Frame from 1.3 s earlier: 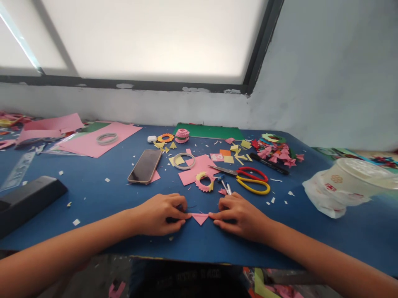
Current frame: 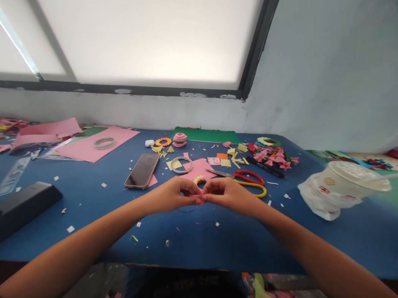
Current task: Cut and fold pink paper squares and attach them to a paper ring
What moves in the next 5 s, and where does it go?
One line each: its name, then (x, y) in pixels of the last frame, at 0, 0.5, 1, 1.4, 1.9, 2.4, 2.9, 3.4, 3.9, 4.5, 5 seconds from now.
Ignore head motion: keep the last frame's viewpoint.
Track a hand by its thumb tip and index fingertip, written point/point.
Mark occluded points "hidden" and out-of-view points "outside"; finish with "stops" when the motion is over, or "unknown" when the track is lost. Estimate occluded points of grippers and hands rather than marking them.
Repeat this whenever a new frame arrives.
small folded pink paper square: (200, 196) (200, 186) (202, 198) (203, 199) (207, 197) (207, 197) (206, 187) (204, 189) (201, 191) stops
left hand: (202, 203)/(202, 203) (203, 190)/(206, 186) (204, 195)/(202, 201) (205, 197)/(203, 203) (202, 196)/(203, 199) (201, 200)/(204, 203) (203, 192)/(203, 185) (206, 193)/(205, 188) (201, 190)/(204, 184) (204, 196)/(205, 193) (202, 187)/(204, 183)
right hand: (202, 200)/(204, 200) (205, 189)/(203, 187) (204, 197)/(205, 198) (206, 196)/(208, 200) (212, 199)/(205, 198) (213, 199)/(206, 200) (208, 192)/(211, 186) (203, 198)/(207, 184) (203, 194)/(200, 195) (202, 197)/(204, 201) (202, 191)/(202, 200)

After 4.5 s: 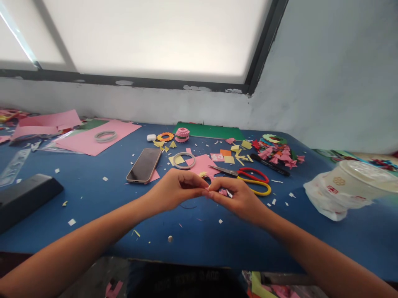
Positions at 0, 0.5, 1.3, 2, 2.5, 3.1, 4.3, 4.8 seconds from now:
small folded pink paper square: (206, 190) (205, 187) (206, 190) (206, 188) (205, 192) (204, 186) (206, 177) (208, 179)
pink and yellow paper ring: (205, 180) (205, 180) (205, 180) (205, 180) (205, 180) (206, 184) (205, 186) (209, 190)
left hand: (209, 192)/(210, 189) (207, 183)/(209, 179) (209, 183)/(209, 187) (210, 195)/(211, 197) (209, 198)/(210, 200) (207, 189)/(206, 190) (206, 180)/(206, 174) (206, 183)/(208, 178)
right hand: (207, 193)/(209, 198) (206, 187)/(206, 197) (208, 189)/(211, 203) (209, 191)/(216, 201) (205, 192)/(211, 204) (206, 185)/(205, 183) (213, 180)/(210, 178) (211, 181)/(215, 183)

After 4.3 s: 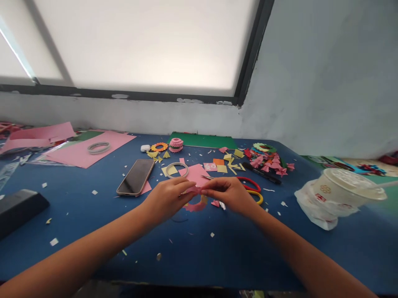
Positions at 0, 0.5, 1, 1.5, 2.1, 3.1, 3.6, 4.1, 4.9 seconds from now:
small folded pink paper square: (197, 190) (197, 193) (199, 196) (199, 194) (204, 204) (204, 227) (202, 222) (201, 222) (198, 199)
pink and yellow paper ring: (196, 199) (199, 204) (201, 207) (202, 207) (202, 199) (204, 213) (200, 208) (198, 207) (198, 204)
left hand: (197, 193)/(197, 187) (195, 197)/(198, 192) (198, 202)/(200, 195) (200, 199)/(201, 193) (199, 207)/(199, 207) (198, 223)/(198, 225) (194, 222)/(197, 225) (193, 224)/(196, 225) (199, 204)/(197, 198)
right hand: (203, 192)/(201, 191) (200, 195)/(205, 196) (200, 198)/(205, 197) (204, 197)/(206, 191) (206, 205)/(203, 202) (214, 228)/(212, 232) (210, 218)/(206, 225) (204, 215)/(198, 223) (207, 200)/(201, 200)

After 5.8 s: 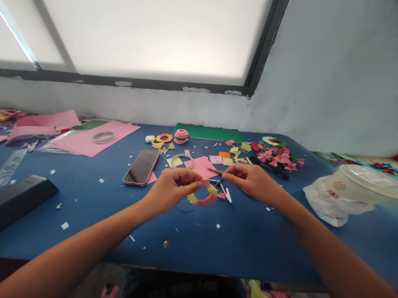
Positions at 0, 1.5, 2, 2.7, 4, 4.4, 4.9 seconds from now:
small folded pink paper square: (205, 183) (207, 185) (207, 185) (209, 184) (209, 187) (209, 185) (214, 200)
pink and yellow paper ring: (203, 193) (206, 199) (206, 197) (208, 195) (211, 202) (211, 200) (213, 195)
left hand: (205, 185)/(206, 182) (205, 186)/(206, 189) (205, 186)/(208, 185) (204, 185)/(207, 184) (208, 190)/(212, 188) (207, 188)/(211, 186) (208, 206)/(213, 204)
right hand: (222, 179)/(221, 182) (214, 189)/(211, 188) (213, 188)/(213, 187) (213, 184)/(216, 183) (212, 191)/(213, 186) (213, 188)/(217, 186) (219, 201)/(217, 201)

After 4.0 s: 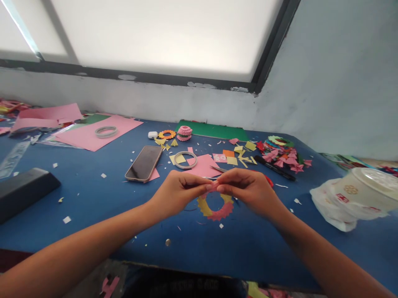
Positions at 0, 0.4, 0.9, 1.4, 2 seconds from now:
small folded pink paper square: (213, 186) (214, 185) (221, 201) (224, 222) (226, 225)
pink and yellow paper ring: (215, 202) (215, 200) (219, 195) (223, 203) (224, 207)
left hand: (213, 189)/(217, 187) (212, 187)/(215, 185) (213, 207)/(219, 205) (219, 220)/(219, 217) (224, 226)/(219, 223)
right hand: (217, 190)/(218, 185) (218, 187)/(222, 186) (225, 201)/(224, 202) (232, 213)/(225, 224) (235, 215)/(230, 232)

